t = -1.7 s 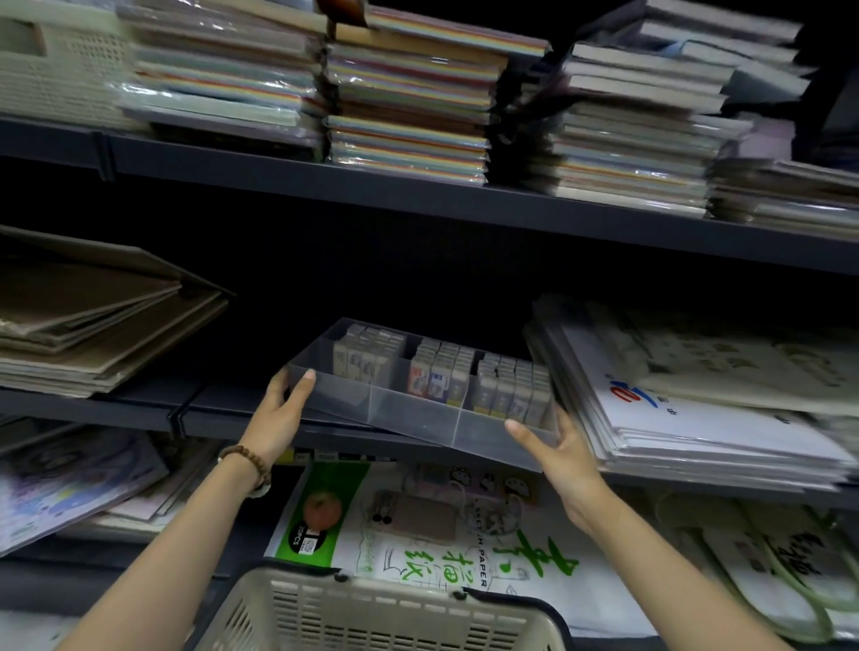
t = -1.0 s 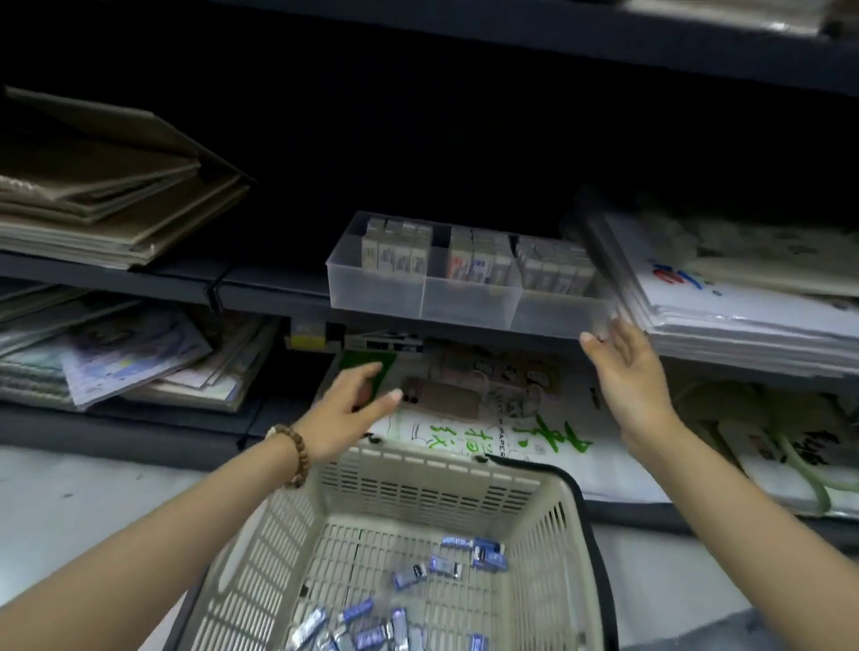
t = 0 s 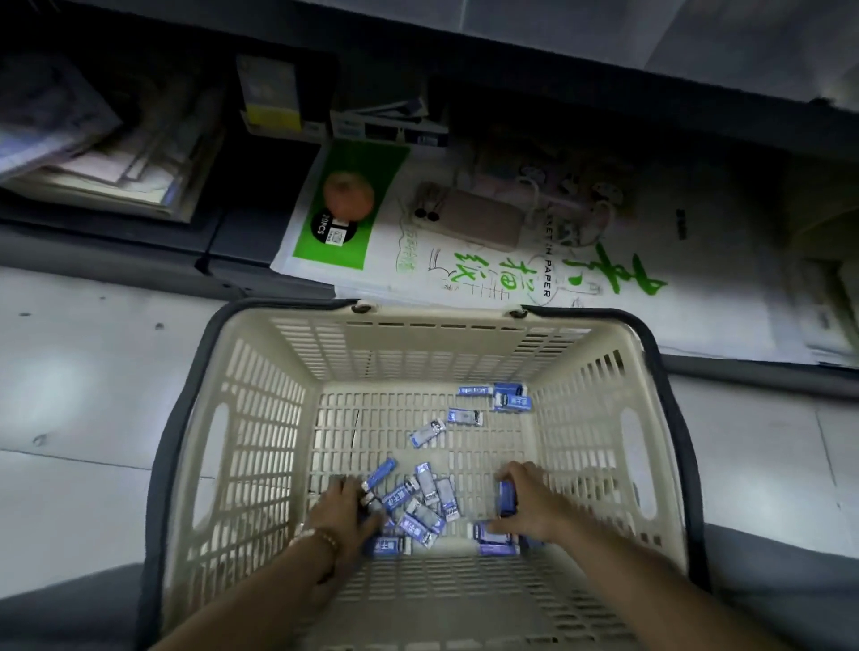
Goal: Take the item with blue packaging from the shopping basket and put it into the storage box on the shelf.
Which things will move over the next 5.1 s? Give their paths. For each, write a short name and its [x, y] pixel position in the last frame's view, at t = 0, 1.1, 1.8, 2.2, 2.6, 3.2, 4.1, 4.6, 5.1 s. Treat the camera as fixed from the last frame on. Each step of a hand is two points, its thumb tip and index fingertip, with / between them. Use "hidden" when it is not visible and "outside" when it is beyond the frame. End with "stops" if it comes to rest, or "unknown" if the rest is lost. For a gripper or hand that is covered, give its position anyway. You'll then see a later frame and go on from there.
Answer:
blue-sleeved eraser: hidden [453, 551] [440, 545] [433, 427] [405, 378] [387, 429] [425, 291] [452, 99] outside
blue-sleeved eraser: [506, 495] [474, 539] [457, 523] [447, 435] [444, 410] [399, 414] [446, 293] [495, 73] outside
blue-sleeved eraser: [464, 417] [464, 417] [464, 417] [464, 417] [464, 417] [474, 427] [522, 283] [501, 117] outside
left hand: [382, 507]/[364, 485] [439, 545]/[445, 532] [464, 539]/[436, 530] [443, 421]/[456, 437] [389, 379]/[409, 378] [390, 417]/[394, 407] [416, 277]/[450, 263] [480, 103]/[471, 42] outside
right hand: [487, 526]/[495, 482] [462, 551]/[472, 557] [454, 527]/[450, 528] [443, 434]/[432, 432] [460, 397]/[454, 401] [472, 446]/[482, 428] [562, 294]/[552, 269] [541, 135]/[520, 87] outside

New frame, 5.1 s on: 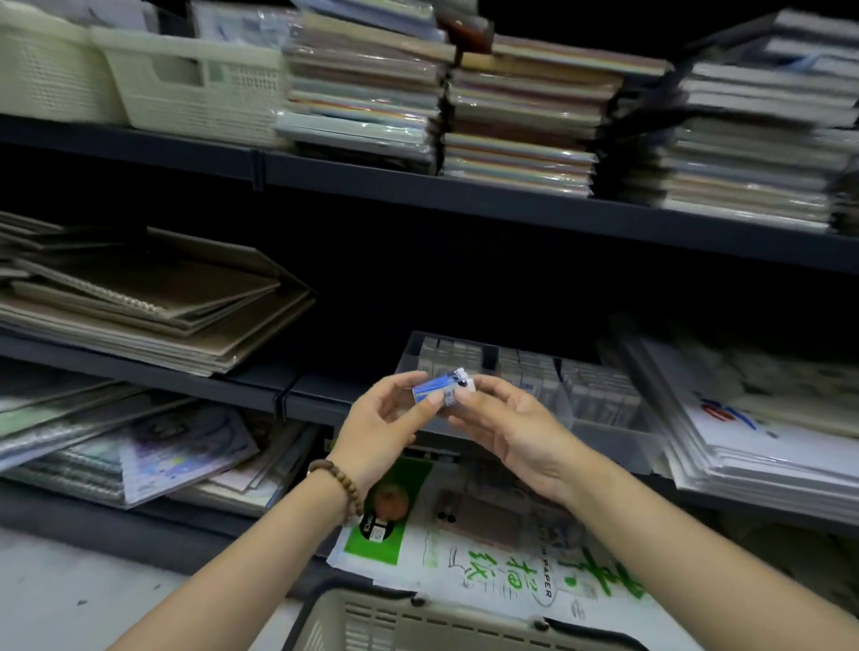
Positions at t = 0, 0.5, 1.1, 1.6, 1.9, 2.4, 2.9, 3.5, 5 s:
blue-sleeved eraser: [438, 388] [425, 373] [411, 379] stops
blue-sleeved eraser: [443, 391] [427, 371] [413, 375] stops
blue-sleeved eraser: [450, 393] [430, 368] [414, 373] stops
blue-sleeved eraser: outside outside outside outside outside outside outside outside [489, 525]
blue-sleeved eraser: outside outside outside outside outside outside outside outside [509, 530]
left hand: [439, 395]/[432, 371] [421, 396]/[393, 365] [408, 406]/[398, 377] [404, 413]/[402, 388] [409, 523]/[405, 504] outside outside outside [489, 532]/[482, 536]
right hand: [458, 393]/[450, 383] [420, 381]/[434, 356] [403, 383]/[420, 380] [419, 371]/[428, 368] [465, 493]/[454, 482] outside outside outside [519, 526]/[501, 517]

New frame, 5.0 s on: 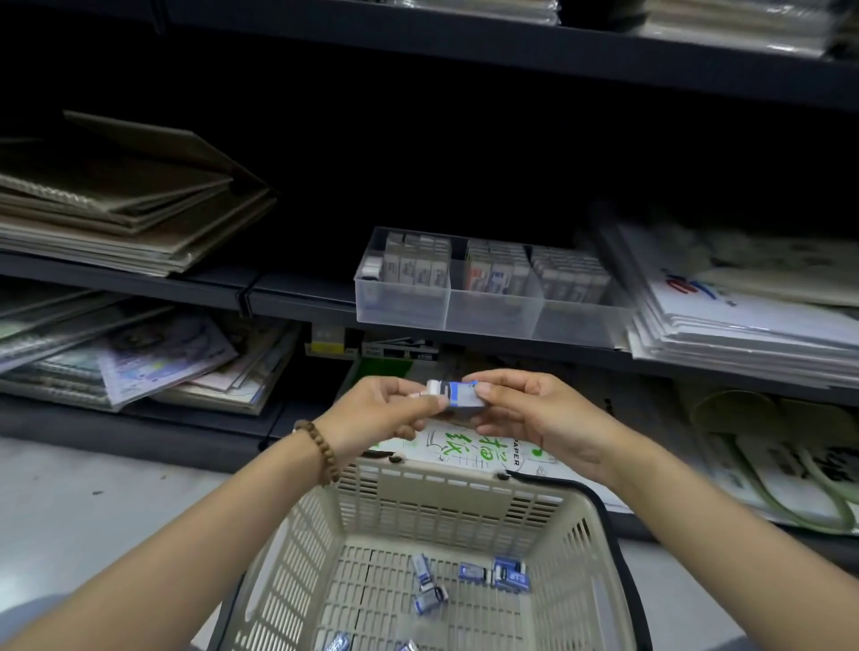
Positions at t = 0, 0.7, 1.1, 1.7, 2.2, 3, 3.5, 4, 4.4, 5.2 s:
blue-sleeved eraser: [446, 392] [426, 363] [402, 338] [374, 246] [376, 263] [370, 262] [373, 278] [370, 276] stops
blue-sleeved eraser: [463, 395] [431, 366] [406, 334] [374, 243] [378, 261] [372, 261] [373, 283] [370, 282] stops
left hand: [445, 399]/[441, 405] [433, 355]/[444, 357] [415, 356]/[421, 347] [368, 292]/[335, 246] [386, 328]/[363, 276] [386, 325]/[364, 275] [385, 326]/[363, 275] [381, 326]/[361, 279] [373, 404]/[361, 355] [398, 641]/[393, 642]
right hand: [472, 390]/[457, 385] [472, 356]/[461, 352] [398, 324]/[390, 314] [377, 230]/[368, 240] [376, 248]/[380, 248] [363, 263]/[379, 252] [371, 266]/[380, 280] [361, 278]/[379, 297] [444, 298]/[430, 295] outside

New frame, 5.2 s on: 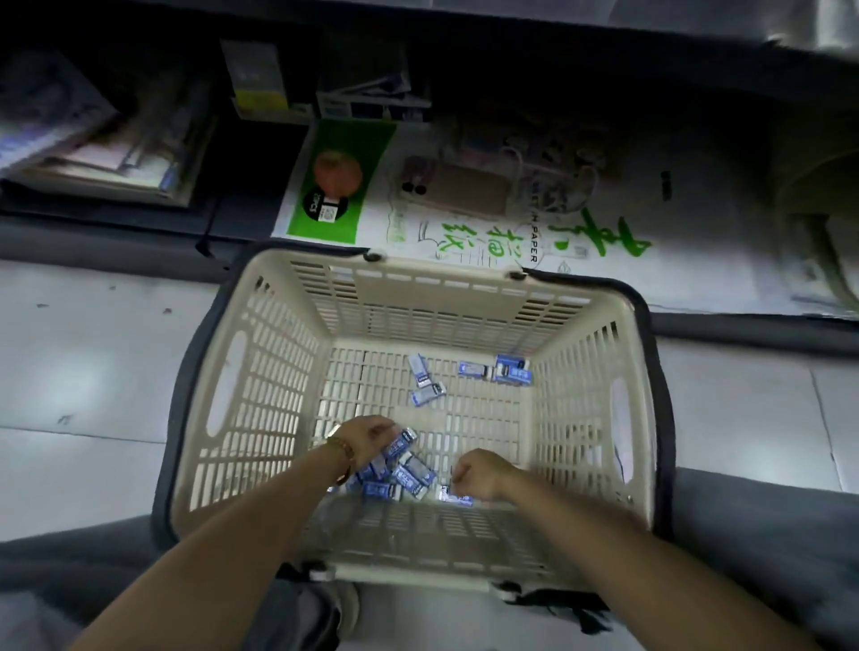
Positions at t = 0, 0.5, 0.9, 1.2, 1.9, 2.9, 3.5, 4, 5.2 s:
blue-sleeved eraser: [419, 468] [435, 471] [436, 485] [470, 468] [459, 366] [441, 138] [437, 46] outside outside
blue-sleeved eraser: [399, 444] [399, 444] [399, 444] [413, 462] [407, 419] hidden hidden outside outside
left hand: [395, 434]/[392, 431] [410, 450]/[402, 447] [408, 450]/[411, 454] [430, 458]/[419, 458] [412, 406]/[407, 404] [442, 170]/[464, 103] [414, 108]/[431, 37] outside outside
right hand: [451, 488]/[454, 484] [434, 474]/[439, 468] [432, 498]/[439, 485] [461, 470]/[467, 457] [452, 367]/[451, 351] [438, 133]/[431, 102] [437, 43]/[412, 37] outside outside

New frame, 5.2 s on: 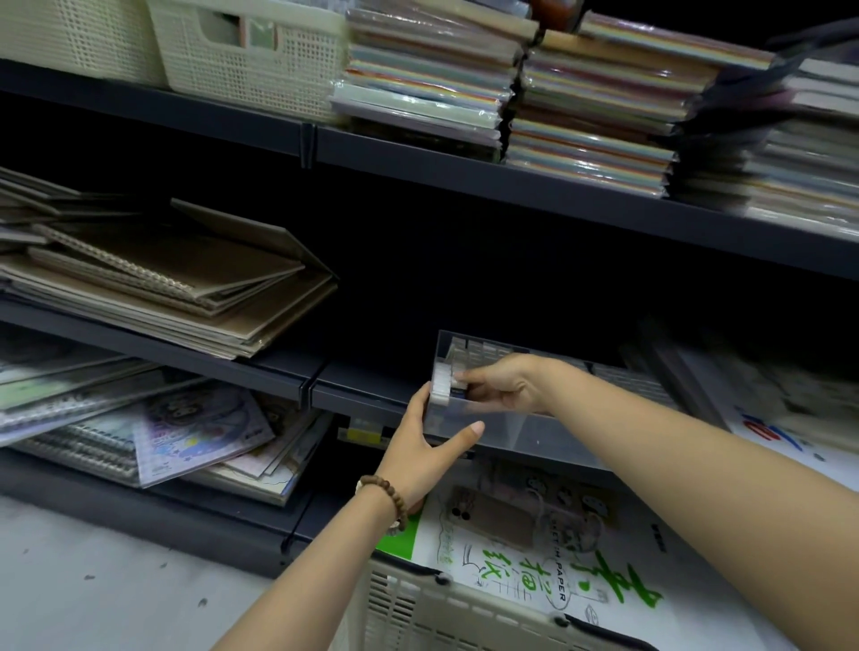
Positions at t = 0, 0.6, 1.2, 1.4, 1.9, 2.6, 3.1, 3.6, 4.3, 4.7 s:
blue-sleeved eraser: outside outside outside outside outside outside outside [526, 557] [536, 526] [501, 417]
blue-sleeved eraser: outside outside outside outside outside outside outside [598, 577] [544, 529] [507, 427]
left hand: [481, 424]/[432, 375] outside outside outside outside outside outside [518, 559]/[519, 556] [552, 553]/[541, 537] [508, 439]/[503, 414]
right hand: [451, 378]/[453, 385] [527, 646]/[519, 631] outside outside outside outside outside [629, 593]/[603, 567] [577, 526]/[559, 497] [534, 434]/[512, 416]

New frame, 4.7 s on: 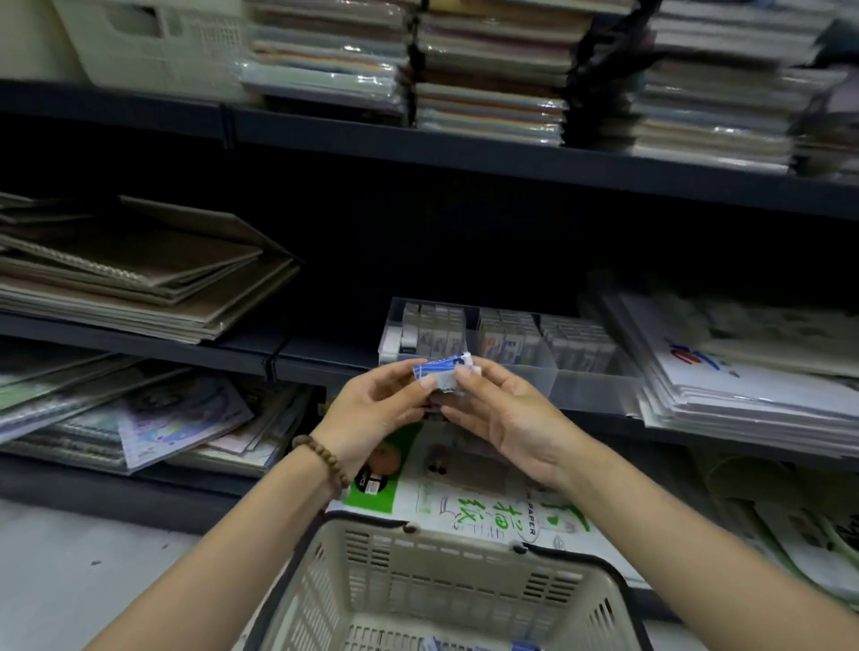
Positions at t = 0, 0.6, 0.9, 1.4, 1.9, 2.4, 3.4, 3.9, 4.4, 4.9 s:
blue-sleeved eraser: [440, 366] [422, 340] [417, 341] [413, 343] [415, 355] [418, 360] [414, 347] [400, 335] hidden hidden
blue-sleeved eraser: [448, 376] [428, 343] [424, 344] [418, 345] [418, 362] [420, 367] [414, 356] [398, 342] hidden hidden
left hand: [431, 378]/[434, 361] [397, 363]/[393, 342] [404, 368]/[389, 340] [407, 365]/[386, 338] [410, 371]/[388, 339] [419, 397]/[384, 344] [415, 398]/[386, 347] outside/[402, 642] outside outside
right hand: [458, 373]/[444, 362] [420, 330]/[421, 328] [410, 339]/[418, 319] [406, 331]/[415, 332] [399, 345]/[413, 353] [400, 346]/[419, 355] [417, 343]/[414, 345] outside outside outside

